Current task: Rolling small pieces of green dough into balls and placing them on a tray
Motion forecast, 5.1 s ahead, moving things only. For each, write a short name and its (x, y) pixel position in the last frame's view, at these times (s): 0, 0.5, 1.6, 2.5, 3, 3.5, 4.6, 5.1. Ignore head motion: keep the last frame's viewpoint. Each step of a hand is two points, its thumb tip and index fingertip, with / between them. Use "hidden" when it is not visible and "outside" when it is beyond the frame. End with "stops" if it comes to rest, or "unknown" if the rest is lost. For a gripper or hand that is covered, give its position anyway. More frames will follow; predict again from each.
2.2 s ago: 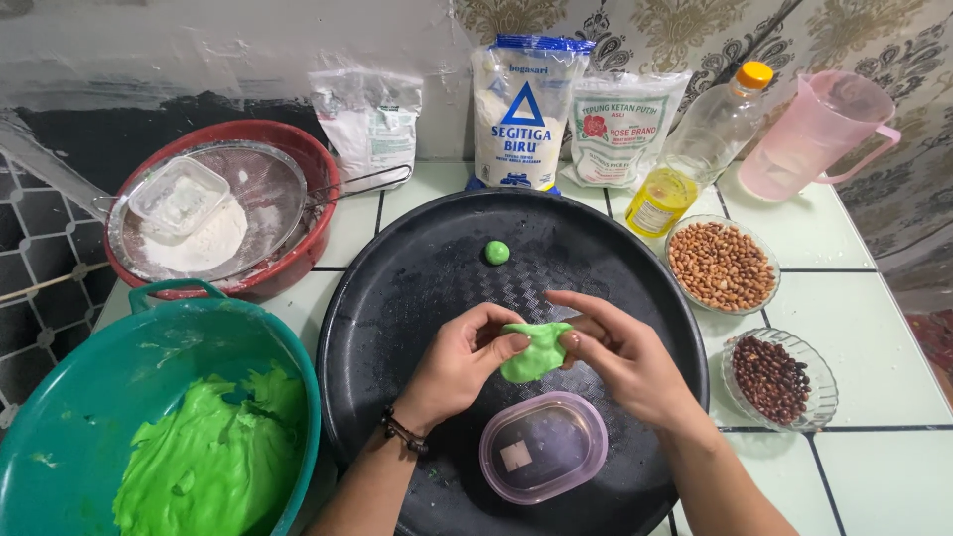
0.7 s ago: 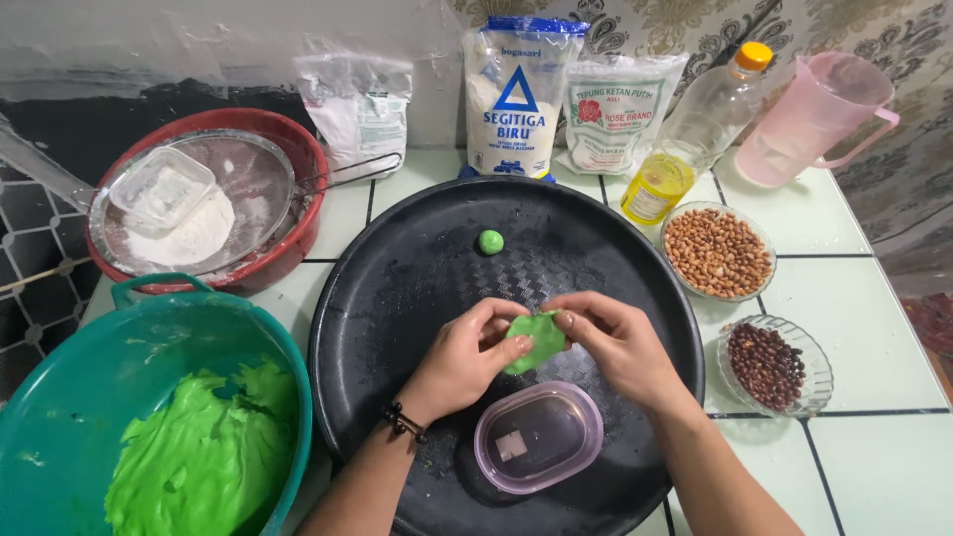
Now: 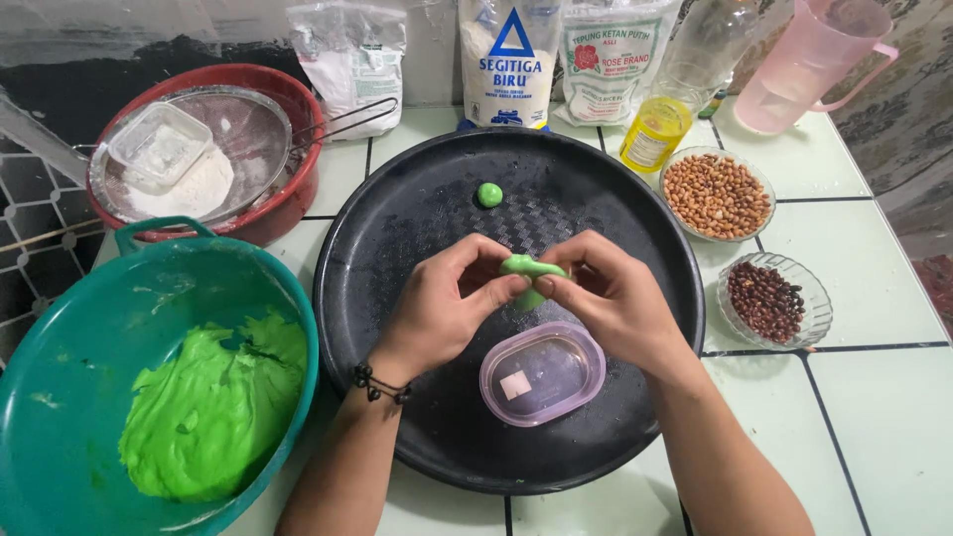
piece of green dough: (532, 272) (545, 283) (554, 279) (526, 291) (535, 277) (452, 236) (498, 245) (501, 241)
left hand: (522, 282)/(518, 265) (543, 283)/(538, 254) (532, 291)/(530, 291) (532, 272)/(520, 291) (521, 294)/(526, 274) (435, 212)/(440, 209) (467, 221)/(496, 222) (463, 222)/(489, 210)
right hand: (538, 286)/(534, 267) (541, 292)/(541, 262) (578, 246)/(564, 240) (550, 284)/(533, 255) (567, 267)/(552, 245) (533, 383)/(527, 375) (491, 332)/(491, 260) (511, 313)/(504, 276)

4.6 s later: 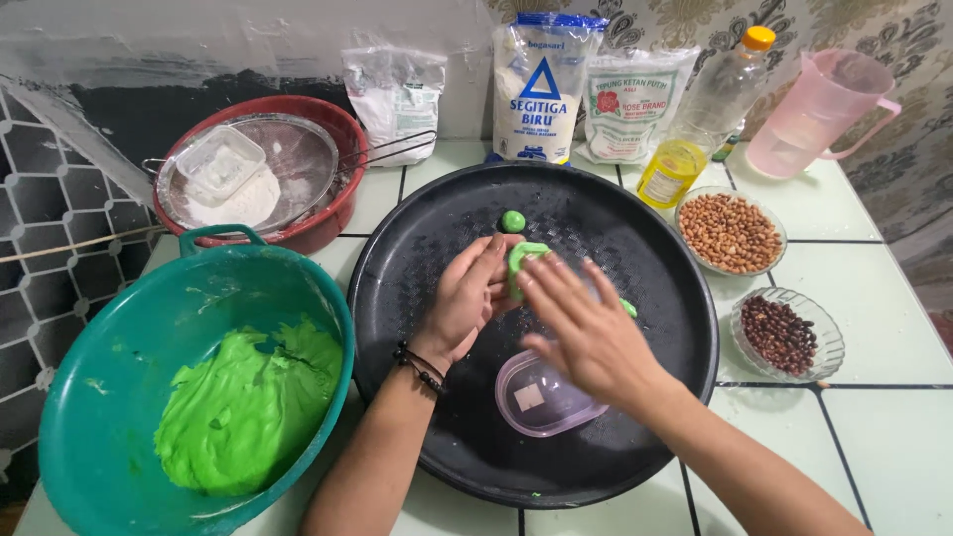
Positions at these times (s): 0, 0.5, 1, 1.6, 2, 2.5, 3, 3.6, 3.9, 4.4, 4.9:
piece of green dough: (526, 262) (527, 260) (529, 248) (536, 250) (509, 259) (514, 297) (523, 295) (536, 311) (540, 302) (558, 305) (550, 286)
left hand: (498, 239)/(522, 242) (494, 240)/(516, 231) (491, 238)/(528, 238) (489, 252)/(526, 244) (475, 262)/(508, 247) (486, 281)/(518, 274) (492, 278)/(516, 273) (527, 294)/(544, 281) (527, 302)/(527, 276) (531, 303)/(540, 283) (545, 302)/(539, 263)
right hand: (516, 341)/(520, 274) (536, 324)/(531, 290) (510, 333)/(509, 271) (520, 342)/(518, 263) (519, 351)/(511, 280) (532, 342)/(522, 278) (547, 345)/(539, 286) (549, 316)/(541, 292) (555, 297)/(551, 282) (577, 288)/(568, 262) (566, 277)/(556, 264)

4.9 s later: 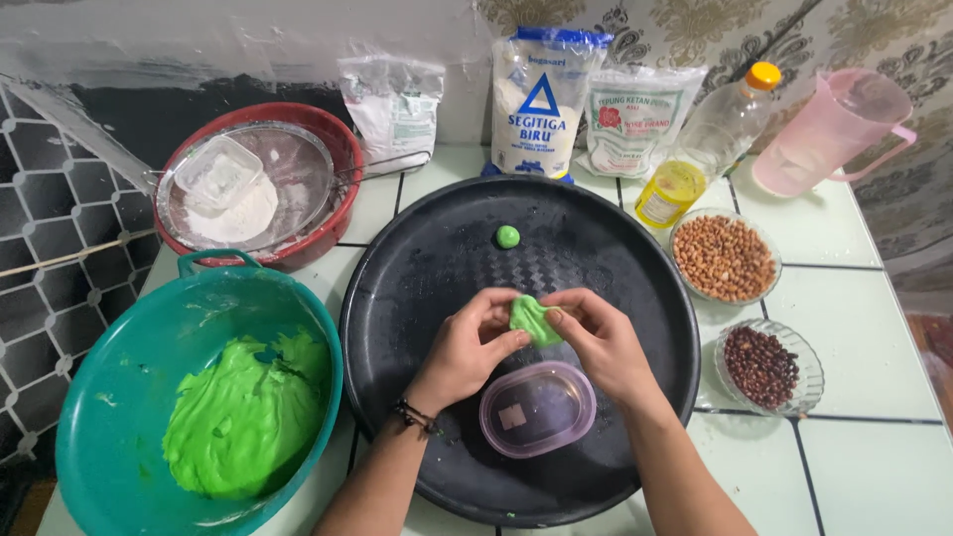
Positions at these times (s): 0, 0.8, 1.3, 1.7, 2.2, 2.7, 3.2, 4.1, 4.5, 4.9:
piece of green dough: (533, 320) (535, 343) (537, 332) (541, 344) (537, 346) (530, 323) stops
left hand: (527, 337)/(524, 296) (539, 347)/(532, 313) (526, 330)/(529, 324) (542, 352)/(538, 326) (534, 353)/(536, 320) (530, 332)/(526, 320) (532, 331)/(526, 322) (530, 334)/(524, 329) (526, 328)/(527, 316) (533, 328)/(529, 313)
right hand: (549, 313)/(541, 298) (553, 330)/(543, 307) (557, 334)/(555, 306) (557, 329)/(546, 316) (556, 335)/(542, 330) (556, 328)/(537, 313) (547, 340)/(533, 308) (544, 337)/(536, 308) (555, 323)/(535, 302) (551, 325)/(539, 306)

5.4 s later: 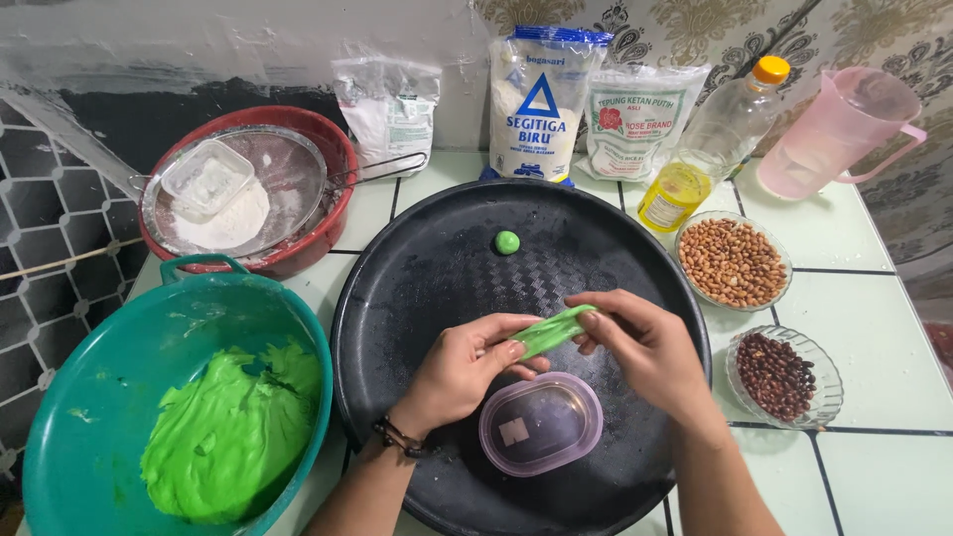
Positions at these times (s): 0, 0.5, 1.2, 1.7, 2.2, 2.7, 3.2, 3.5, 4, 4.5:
piece of green dough: (549, 332) (528, 344) (545, 328) (537, 305) (528, 303) (543, 322) (521, 337) (523, 336) (531, 316) (517, 309)
left hand: (522, 344)/(541, 322) (532, 343)/(526, 340) (500, 339)/(506, 331) (470, 309)/(481, 304) (488, 306)/(502, 297) (506, 331)/(512, 303) (527, 343)/(521, 340) (529, 342)/(523, 333) (511, 323)/(512, 305) (520, 333)/(513, 305)
right hand: (584, 320)/(568, 301) (527, 369)/(527, 326) (585, 323)/(573, 306) (605, 303)/(594, 280) (571, 304)/(563, 283) (561, 320)/(547, 295) (524, 351)/(527, 326) (542, 332)/(533, 320) (569, 309)/(560, 291) (539, 332)/(525, 311)

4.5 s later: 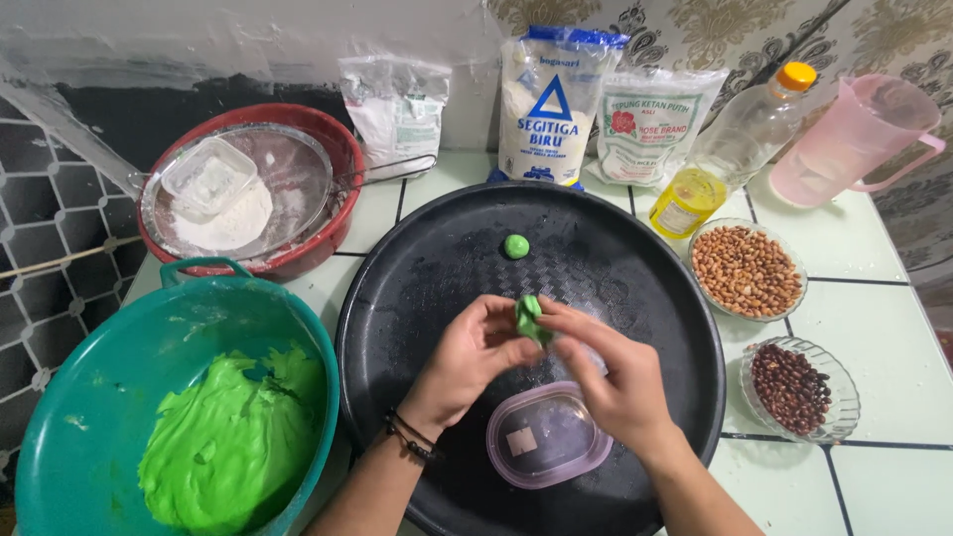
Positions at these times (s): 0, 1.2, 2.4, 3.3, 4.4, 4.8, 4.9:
piece of green dough: (530, 319) (544, 338) (557, 326) (561, 325) (533, 342) (543, 346) (547, 350)
left hand: (532, 343)/(524, 313) (532, 341)/(533, 318) (522, 333)/(525, 317) (537, 355)/(548, 318) (540, 337)/(530, 343) stops
right hand: (554, 343)/(540, 321) (562, 347)/(543, 329) (597, 328)/(591, 308) (553, 348)/(558, 317) (547, 354)/(546, 328) (551, 360)/(549, 336) (569, 346)/(563, 326)

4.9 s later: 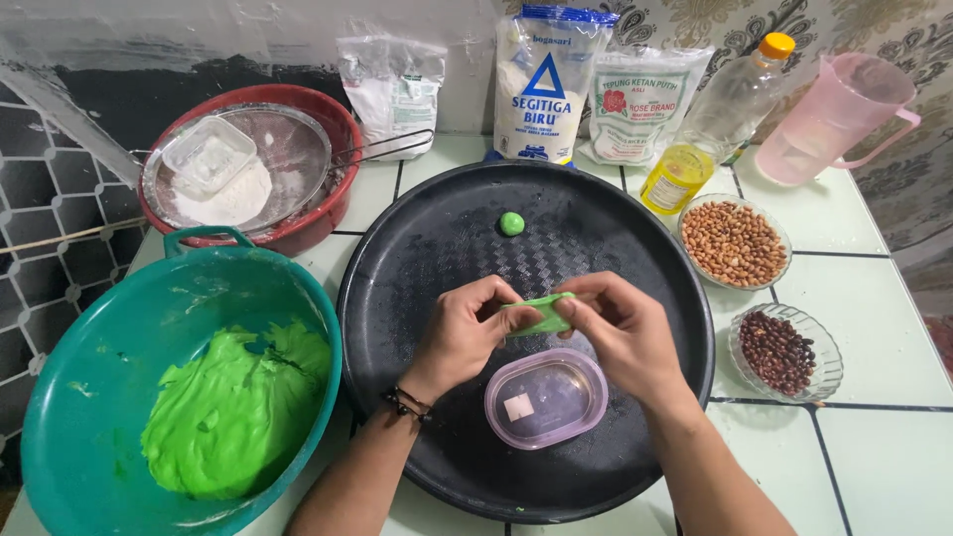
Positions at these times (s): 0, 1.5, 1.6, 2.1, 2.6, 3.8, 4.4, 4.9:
piece of green dough: (542, 313) (537, 291) (547, 288) (529, 337) (529, 322) (550, 318) (526, 278) (511, 272)
left hand: (535, 310)/(524, 312) (537, 314)/(533, 292) (534, 320)/(543, 294) (540, 325)/(536, 296) (522, 298)/(526, 289) (554, 314)/(550, 298) (492, 272)/(525, 267) (471, 263)/(509, 252)
right hand: (563, 308)/(557, 290) (540, 318)/(545, 281) (545, 311)/(549, 273) (544, 319)/(531, 305) (544, 318)/(537, 295) (581, 307)/(557, 290) (506, 379)/(513, 310) (500, 367)/(509, 299)

